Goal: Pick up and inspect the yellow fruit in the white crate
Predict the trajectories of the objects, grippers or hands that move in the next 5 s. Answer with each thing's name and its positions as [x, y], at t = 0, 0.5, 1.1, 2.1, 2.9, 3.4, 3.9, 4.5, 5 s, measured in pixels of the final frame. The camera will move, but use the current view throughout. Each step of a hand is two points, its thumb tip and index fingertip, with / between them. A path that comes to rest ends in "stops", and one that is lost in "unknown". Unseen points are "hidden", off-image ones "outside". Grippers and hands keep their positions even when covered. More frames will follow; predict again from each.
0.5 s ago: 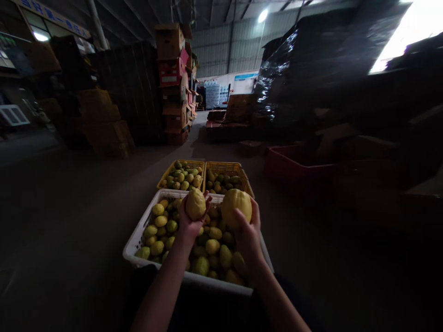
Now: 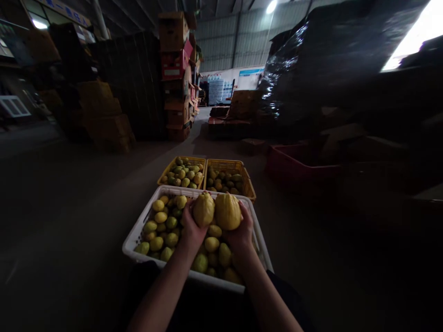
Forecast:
large round yellow fruit: [228, 211] [220, 211] [221, 208] [219, 215] [220, 218] [223, 213] [221, 213] [218, 214] [213, 214]
smaller wrinkled yellow fruit: [204, 209] [197, 207] [199, 206] [191, 208] [193, 212] [198, 208] [201, 207] [197, 209] [191, 208]
left hand: [194, 198]/[200, 192] [186, 198]/[193, 189] [189, 199]/[194, 195] [182, 198]/[187, 196] [182, 203]/[183, 201] [188, 198]/[192, 193] [189, 200]/[195, 197] [186, 197]/[189, 196] [181, 199]/[187, 198]
right hand: [237, 199]/[225, 195] [229, 199]/[220, 199] [230, 201]/[222, 200] [223, 206]/[219, 202] [223, 208]/[220, 206] [230, 207]/[228, 204] unknown

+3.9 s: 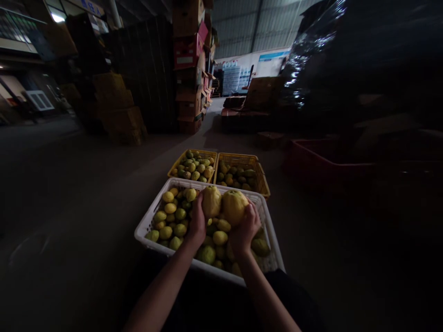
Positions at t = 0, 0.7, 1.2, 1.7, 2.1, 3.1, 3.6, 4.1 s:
smaller wrinkled yellow fruit: [211, 201] [207, 203] [201, 202] [198, 201] [196, 200] [194, 203] stops
left hand: [199, 193]/[206, 191] [197, 191]/[200, 189] [191, 192]/[197, 192] [188, 189]/[191, 188] [187, 191]/[194, 187] [183, 195]/[189, 189] [186, 197]/[193, 192] [190, 200]/[195, 192]

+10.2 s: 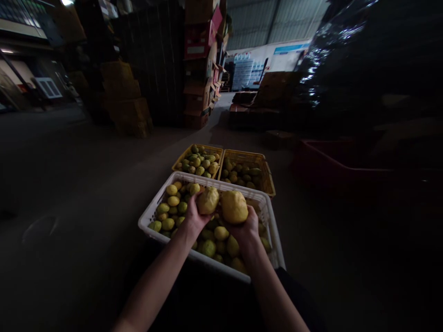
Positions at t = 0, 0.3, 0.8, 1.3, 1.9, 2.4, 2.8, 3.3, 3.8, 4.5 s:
large round yellow fruit: [234, 207] [237, 205] [234, 207] [235, 208] [234, 209] [230, 201] [231, 198] [231, 197] [232, 197] [235, 202]
smaller wrinkled yellow fruit: hidden [207, 201] [207, 202] [208, 203] [208, 203] [207, 195] [210, 193] [207, 195] [209, 194] [210, 199]
right hand: [240, 203]/[234, 198] [242, 200]/[235, 195] [238, 199]/[234, 194] [237, 198]/[234, 194] [237, 199]/[232, 195] [238, 198]/[232, 191] [239, 196]/[233, 189] [233, 196]/[239, 187] [228, 197]/[238, 188] [242, 194]/[239, 192]

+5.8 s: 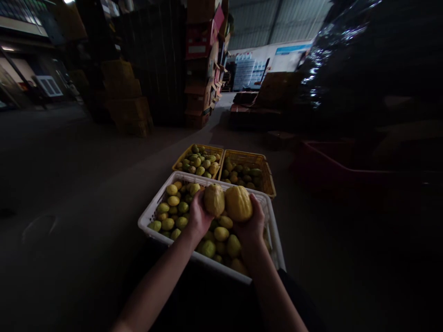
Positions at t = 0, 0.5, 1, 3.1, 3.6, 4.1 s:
right hand: [247, 194]/[243, 193] [243, 203]/[250, 197] [246, 195]/[241, 192] [247, 196]/[239, 193] unknown

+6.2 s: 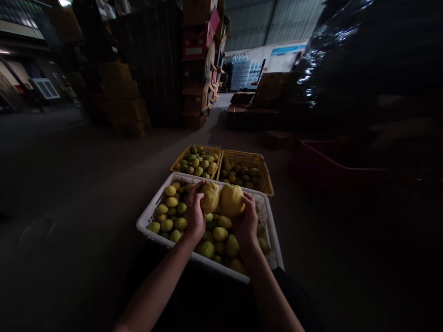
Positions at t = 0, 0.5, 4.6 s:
large round yellow fruit: [230, 203] [231, 200] [227, 224]
left hand: [201, 193]/[205, 184] [201, 191]/[206, 184] [201, 238]/[197, 233]

